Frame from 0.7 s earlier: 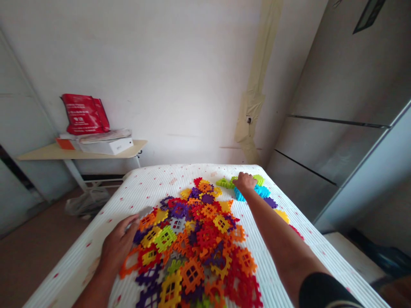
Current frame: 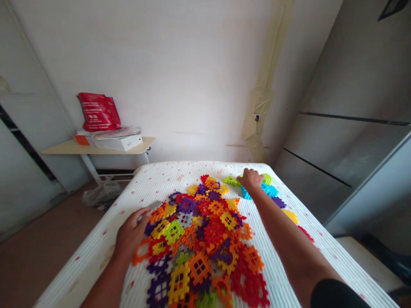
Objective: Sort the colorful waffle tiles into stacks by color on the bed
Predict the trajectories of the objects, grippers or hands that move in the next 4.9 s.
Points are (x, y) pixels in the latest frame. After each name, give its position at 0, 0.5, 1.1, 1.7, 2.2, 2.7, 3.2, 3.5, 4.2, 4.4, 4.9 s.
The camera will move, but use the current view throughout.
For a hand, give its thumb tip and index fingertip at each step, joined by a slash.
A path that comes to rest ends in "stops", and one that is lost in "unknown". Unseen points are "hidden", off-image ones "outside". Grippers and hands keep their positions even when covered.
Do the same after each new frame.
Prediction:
lime green window waffle tile: (173, 231) (173, 231) (177, 228) (217, 208) (216, 205) (235, 180) (243, 176) (242, 177) (245, 179) stops
left hand: (149, 212)/(150, 210) (147, 215)/(149, 210) (144, 217)/(147, 213) (174, 235)/(179, 226) (175, 232)/(179, 232) (176, 234)/(179, 233) (176, 233)/(178, 233) (176, 234)/(178, 234) (175, 232)/(178, 231) (175, 232)/(179, 231) (181, 265)/(190, 252)
right hand: (240, 177)/(245, 173) (185, 233)/(176, 222) (184, 237)/(181, 228) (218, 201)/(216, 206) (215, 210)/(219, 200) (236, 183)/(240, 177) (242, 177)/(247, 173) (240, 179)/(246, 175) (235, 178)/(238, 172) (232, 201)/(231, 195) (246, 194)/(243, 191)

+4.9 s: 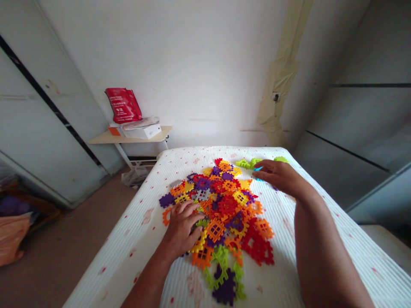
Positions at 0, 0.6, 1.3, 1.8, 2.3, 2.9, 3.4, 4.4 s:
lime green window waffle tile: (202, 223) (198, 210) (196, 214) stops
left hand: (199, 227)/(205, 219) (196, 222)/(199, 223) (190, 214)/(193, 205) stops
right hand: (255, 173)/(254, 170) (290, 164)/(289, 162) (282, 165)/(282, 163) (258, 159)/(263, 156) (247, 163)/(257, 158) (246, 161)/(257, 156) unknown

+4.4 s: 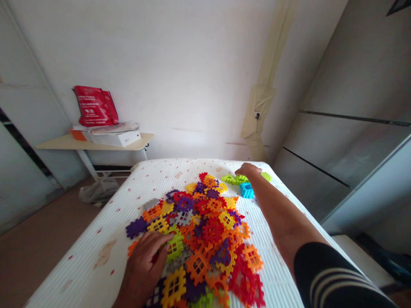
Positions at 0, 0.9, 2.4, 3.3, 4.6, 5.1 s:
lime green window waffle tile: (174, 246) (174, 245) (173, 243) (181, 241) (180, 239) (254, 173)
left hand: (168, 245)/(174, 237) (169, 245)/(174, 237) (166, 244)/(171, 234) (170, 254)/(177, 249) (172, 242)/(165, 235) (165, 239)/(157, 224)
right hand: (237, 175)/(244, 169) (237, 170)/(245, 165) (251, 182)/(252, 175) (183, 258)/(185, 243) (188, 249)/(188, 226) (255, 174)/(259, 173)

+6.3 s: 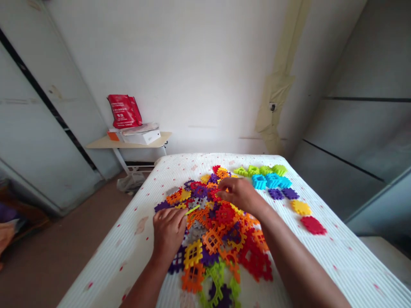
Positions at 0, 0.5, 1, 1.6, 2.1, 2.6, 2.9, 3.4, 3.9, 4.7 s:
small lime green waffle tile: (193, 210) (187, 206) (191, 213) (191, 213) (210, 187) (240, 169) (238, 170) (242, 170) stops
pile of mixed-color waffle tiles: (214, 223) (214, 223) (214, 223) (214, 223) (214, 223) (214, 223) (214, 223) (214, 223) (212, 228) (213, 252)
left hand: (185, 217)/(190, 212) (184, 217)/(178, 202) (189, 219)/(185, 208) (185, 216)/(182, 217) (183, 214)/(178, 207) (183, 213)/(179, 209) (182, 214)/(179, 211) (172, 210)/(167, 201) (175, 210)/(172, 205) (160, 215)/(159, 208)
right hand: (221, 193)/(219, 192) (197, 216)/(195, 220) (200, 212)/(194, 216) (194, 218)/(194, 212) (212, 190)/(212, 185) (242, 169)/(242, 166) (240, 167)/(239, 165) (225, 184)/(228, 179) (221, 194)/(225, 190) (250, 208)/(245, 202)

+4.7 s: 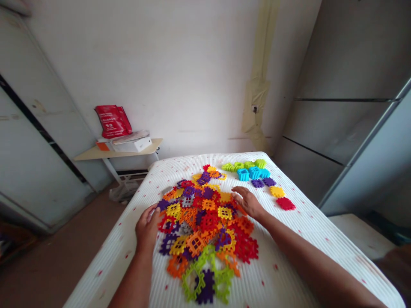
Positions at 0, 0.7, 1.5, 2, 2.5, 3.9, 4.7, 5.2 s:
pile of mixed-color waffle tiles: (200, 224) (215, 232) (226, 234) stops
left hand: (156, 209)/(155, 205) (209, 288)/(208, 249) (146, 217)/(143, 212) (149, 215)/(149, 212) (150, 215)/(148, 212) (208, 194)/(210, 196) (213, 190)/(211, 192) (215, 197)/(212, 197)
right hand: (233, 195)/(230, 192) (227, 208)/(231, 196) (224, 198)/(224, 193) (224, 200)/(225, 194) (225, 201)/(225, 194) (235, 188)/(232, 191) (229, 192)/(227, 191) (216, 204)/(216, 198)

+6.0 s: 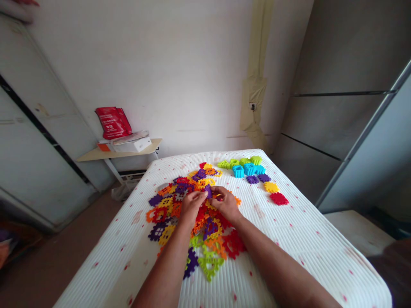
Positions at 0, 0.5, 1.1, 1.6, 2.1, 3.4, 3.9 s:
purple waffle tile: (209, 192) (206, 194) (264, 176) stops
left hand: (207, 193)/(205, 198) (203, 191)/(202, 197) (148, 204)/(146, 202) (153, 203)/(151, 203) (154, 204)/(153, 204) (201, 174)/(194, 173) (204, 172)/(196, 173)
right hand: (211, 200)/(209, 191) (209, 202)/(209, 191) (267, 179)/(269, 177) (263, 179)/(266, 178) (263, 180)/(267, 179) (238, 181)/(236, 184) (238, 181)/(237, 185)

